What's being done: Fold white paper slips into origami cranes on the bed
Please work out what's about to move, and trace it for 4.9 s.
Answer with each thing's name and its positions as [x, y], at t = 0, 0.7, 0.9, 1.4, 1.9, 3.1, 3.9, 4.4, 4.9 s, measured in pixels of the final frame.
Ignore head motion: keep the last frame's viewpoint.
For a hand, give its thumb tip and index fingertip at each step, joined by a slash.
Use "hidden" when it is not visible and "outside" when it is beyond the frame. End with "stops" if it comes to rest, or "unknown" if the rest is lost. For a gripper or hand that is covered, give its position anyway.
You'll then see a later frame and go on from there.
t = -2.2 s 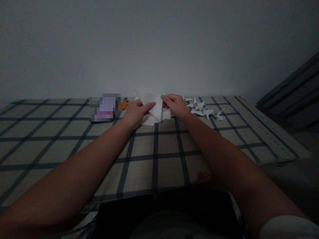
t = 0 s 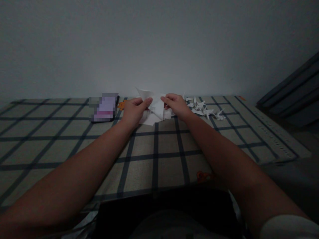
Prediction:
white printed paper slip: [156, 104] [154, 105] [154, 105] [153, 105] [158, 105] [153, 102] [162, 105] [171, 97] [173, 94]
left hand: [153, 99]/[149, 107] [146, 93]/[141, 99] [144, 92]/[139, 97] [133, 86]/[135, 93] [155, 102]/[150, 110] [151, 98]/[148, 105] [160, 106]/[158, 110] [161, 107]/[160, 114] [149, 97]/[148, 110]
right hand: [159, 96]/[164, 104] [158, 101]/[165, 106] [158, 101]/[165, 107] [159, 102]/[166, 108] [159, 99]/[165, 106] [159, 98]/[161, 103] [157, 100]/[161, 104] [169, 88]/[171, 93] [171, 88]/[172, 92]

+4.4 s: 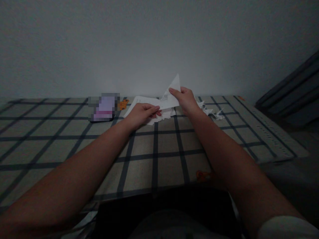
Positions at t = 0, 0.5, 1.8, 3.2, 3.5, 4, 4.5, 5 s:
white printed paper slip: [171, 96] [173, 94] [160, 99] [156, 109] [156, 109] [156, 109] stops
left hand: [161, 106]/[160, 113] [149, 96]/[147, 109] [154, 101]/[152, 102] [146, 95]/[145, 98] [146, 95]/[145, 99] [146, 95]/[143, 98] [144, 93]/[143, 97] [140, 89]/[139, 97]
right hand: [169, 88]/[171, 93] [170, 87]/[172, 92] [162, 98]/[164, 106] [159, 104]/[163, 108] stops

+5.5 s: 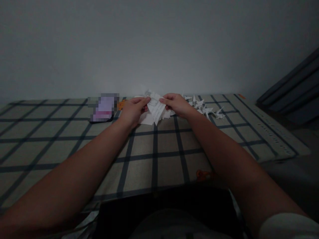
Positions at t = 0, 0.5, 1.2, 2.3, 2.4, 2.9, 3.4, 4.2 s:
white printed paper slip: [156, 106] [156, 104] [158, 102] [162, 93] [162, 93] [162, 90] [156, 90] [155, 96]
left hand: [151, 98]/[149, 102] [142, 94]/[143, 96] [158, 107]/[155, 110] [160, 113]/[161, 111] [160, 113]/[161, 111] [154, 106]/[157, 101] [154, 106]/[153, 103] [160, 109]/[159, 101]
right hand: [158, 99]/[162, 104] [160, 100]/[163, 103] [160, 96]/[163, 100] [167, 86]/[169, 93] [167, 86]/[169, 93] [168, 85]/[170, 92] [166, 85]/[164, 94] [156, 97]/[161, 102]

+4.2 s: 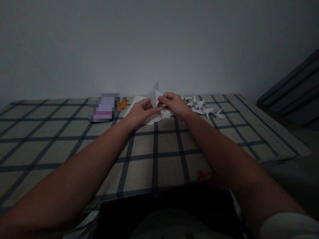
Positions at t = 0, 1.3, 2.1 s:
left hand: [161, 109]/[160, 101] [146, 101]/[145, 94] [150, 99]/[149, 95]
right hand: [157, 97]/[162, 102] [165, 95]/[172, 93] [163, 96]/[163, 98]

